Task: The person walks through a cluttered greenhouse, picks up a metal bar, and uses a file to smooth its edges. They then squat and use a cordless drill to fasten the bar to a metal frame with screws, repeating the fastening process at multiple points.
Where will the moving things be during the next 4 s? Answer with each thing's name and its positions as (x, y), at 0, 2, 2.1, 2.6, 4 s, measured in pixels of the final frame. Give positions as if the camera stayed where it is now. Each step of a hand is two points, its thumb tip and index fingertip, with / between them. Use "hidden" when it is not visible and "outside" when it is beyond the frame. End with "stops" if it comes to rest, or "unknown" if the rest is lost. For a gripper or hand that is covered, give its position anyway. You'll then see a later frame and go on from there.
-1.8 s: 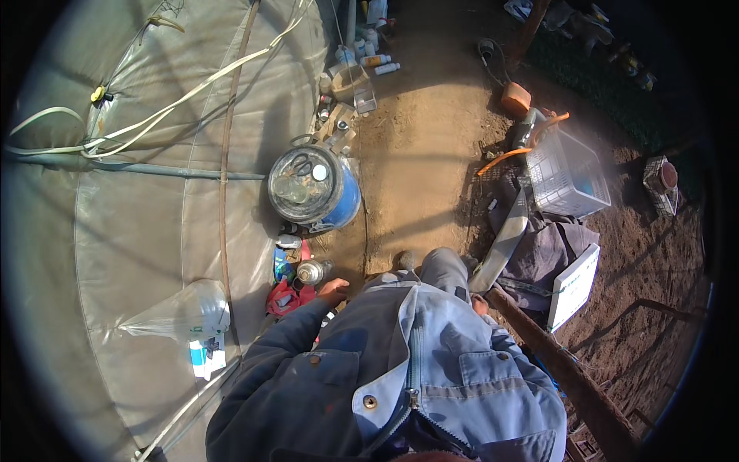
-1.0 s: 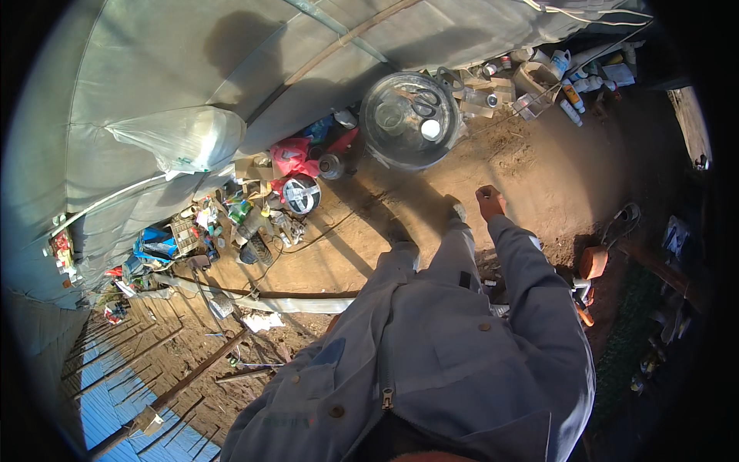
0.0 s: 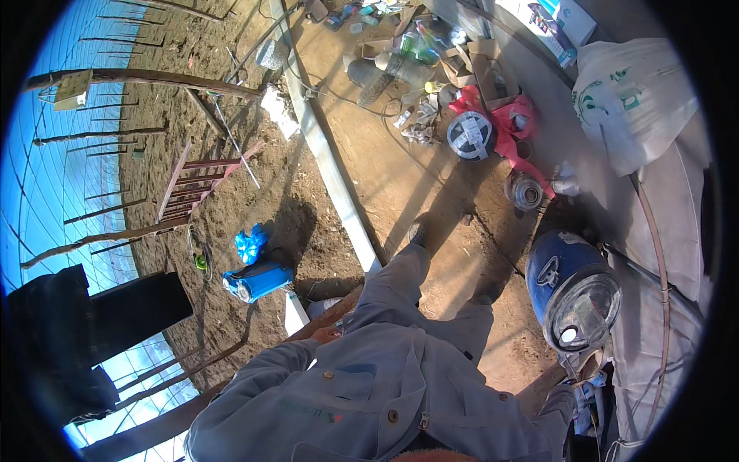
left hand: (342, 333)/(343, 329) (220, 39)/(223, 43) (220, 36)/(223, 39) (208, 21)/(210, 24) outside
right hand: (586, 330)/(590, 328) outside outside outside outside

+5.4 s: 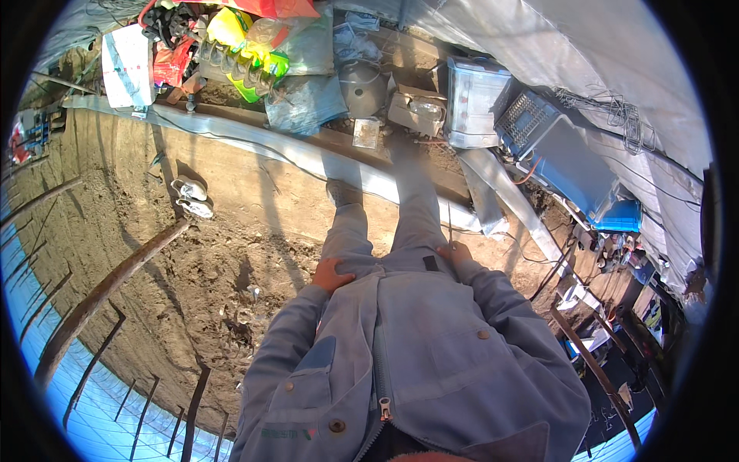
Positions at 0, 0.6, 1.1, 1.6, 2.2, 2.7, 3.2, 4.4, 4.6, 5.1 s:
large black-handled scissors: (450, 234) (410, 198) (373, 232) (370, 241) (286, 251) (203, 161) (119, 132) (64, 110) (61, 115) (53, 124)
left hand: (352, 278)/(340, 261) (380, 251)/(379, 242) (379, 277)/(379, 273) (379, 280)/(379, 277) (303, 285)/(304, 281) (178, 234)/(178, 235) (138, 236)/(141, 233) (53, 194)/(56, 196) (44, 176)/(46, 178) (44, 129)/(45, 128)
right hand: (437, 250)/(442, 249) (403, 238)/(404, 226) (389, 266)/(377, 260) (384, 268)/(379, 266) (317, 271)/(316, 268) (203, 177)/(208, 172) (116, 144)/(122, 139) (62, 110)/(66, 114) (58, 117)/(63, 121) (53, 123)/(52, 132)

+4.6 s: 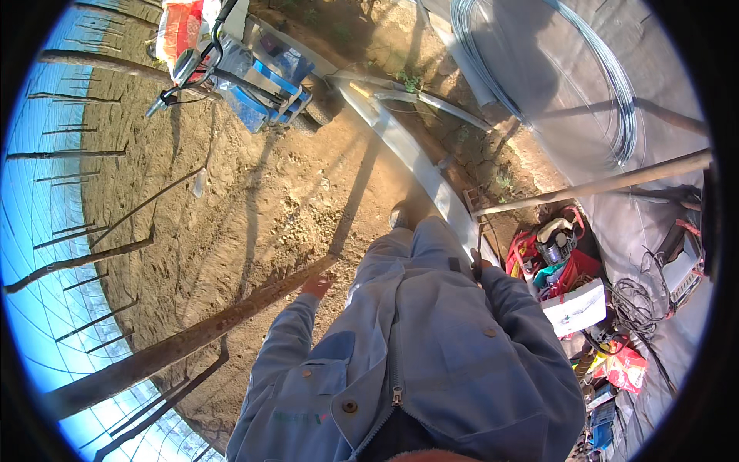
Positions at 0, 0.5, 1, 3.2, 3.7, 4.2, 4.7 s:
large black-handled scissors: (478, 254) (445, 241) (412, 250) (363, 119) (362, 122) (359, 120) (355, 120)
shorter flat grey hose strip: (395, 96) (395, 96) (395, 96) (363, 107) stops
left hand: (332, 284)/(329, 284) (349, 148)/(346, 143) (379, 106)/(379, 99) (350, 108)/(347, 111) stops
right hand: (470, 250)/(470, 266) (444, 234)/(435, 252) (403, 244)/(393, 258) (360, 116)/(364, 131) (356, 117)/(358, 129) (353, 113)/(355, 130) (349, 113)/(352, 130)

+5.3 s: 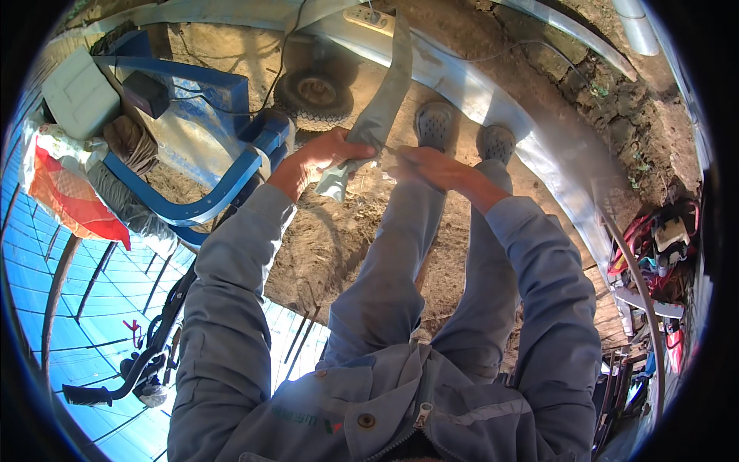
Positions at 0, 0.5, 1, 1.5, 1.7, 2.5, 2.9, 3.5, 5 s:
large black-handled scissors: (406, 159) (405, 163) (407, 165) (542, 169) (585, 124) (589, 74) (585, 90) (510, 191) (353, 258)
shorter flat grey hose strip: (395, 85) (394, 86) (398, 87) (468, 44) (484, 8) (484, 8) (484, 8) (484, 8) hidden
long flat grey hose strip: (566, 24) (566, 24) (566, 24) (566, 24) (566, 24) (566, 24) (566, 24) (436, 30) (336, 145)
left hand: (373, 148)/(370, 152) (374, 149)/(369, 156) (372, 155)/(369, 158) (483, 86)/(474, 57) (527, 119)/(532, 94) (516, 152)/(518, 139) (534, 132)/(534, 111) (461, 152)/(450, 113) (308, 261)/(316, 252)
right hand: (387, 170)/(404, 170) (390, 174)/(412, 179) (393, 183)/(408, 172) (541, 158)/(527, 172) (584, 112)/(568, 124) (585, 60)/(578, 78) (576, 81)/(578, 96) (500, 181)/(528, 165) (342, 286)/(368, 267)

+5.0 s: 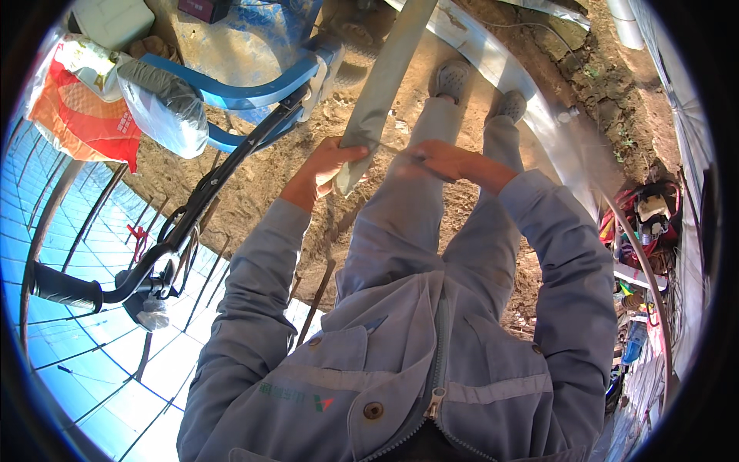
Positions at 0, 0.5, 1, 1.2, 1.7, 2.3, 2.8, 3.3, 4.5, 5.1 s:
large black-handled scissors: (404, 154) (406, 149) (402, 150) (402, 151) (397, 154) (392, 150) (388, 152) (395, 155) (557, 337) (555, 370)
long flat grey hose strip: (390, 65) (392, 61) (393, 60) (395, 63) (388, 66) (386, 67) (385, 69) (396, 70) (580, 92) hidden
small grey piece of flat hose: hidden hidden hidden hidden hidden hidden hidden hidden (454, 223) (568, 369)
left hand: (366, 149)/(368, 147) (369, 147)/(367, 143) (370, 144)/(369, 142) (372, 145)/(372, 144) (369, 146)/(369, 145) (368, 147)/(367, 143) (367, 150)/(367, 146) (375, 156)/(375, 152) (481, 223)/(476, 207) (569, 367)/(579, 360)
right hand: (398, 172)/(410, 170) (413, 168)/(405, 157) (402, 168)/(402, 158) (397, 169)/(401, 159) (392, 170)/(400, 167) (397, 169)/(399, 171) (404, 170)/(400, 169) (396, 173)/(399, 168) (540, 358)/(529, 343) (556, 376)/(556, 367)

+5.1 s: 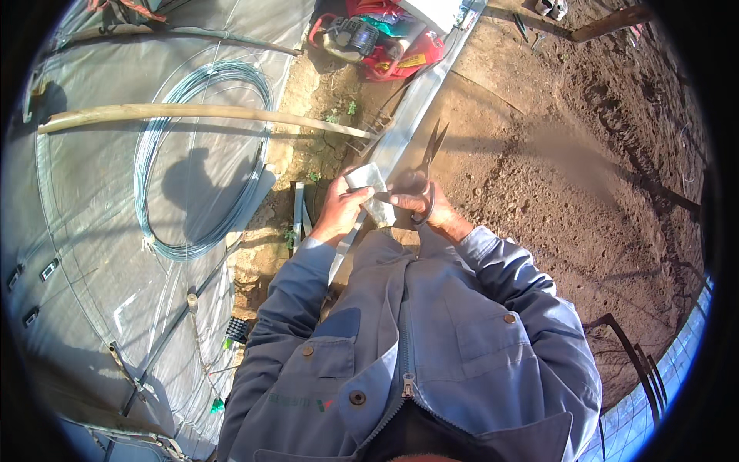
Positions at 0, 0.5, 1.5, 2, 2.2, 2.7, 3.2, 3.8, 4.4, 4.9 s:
large black-handled scissors: (423, 171) (553, 53) hidden hidden hidden hidden hidden hidden hidden hidden
small grey piece of flat hose: (371, 193) (512, 42) hidden hidden hidden hidden hidden hidden hidden hidden
left hand: (370, 192)/(368, 170) (503, 60)/(498, 58) unknown
right hand: (391, 200)/(401, 191) (525, 46)/(534, 54) unknown

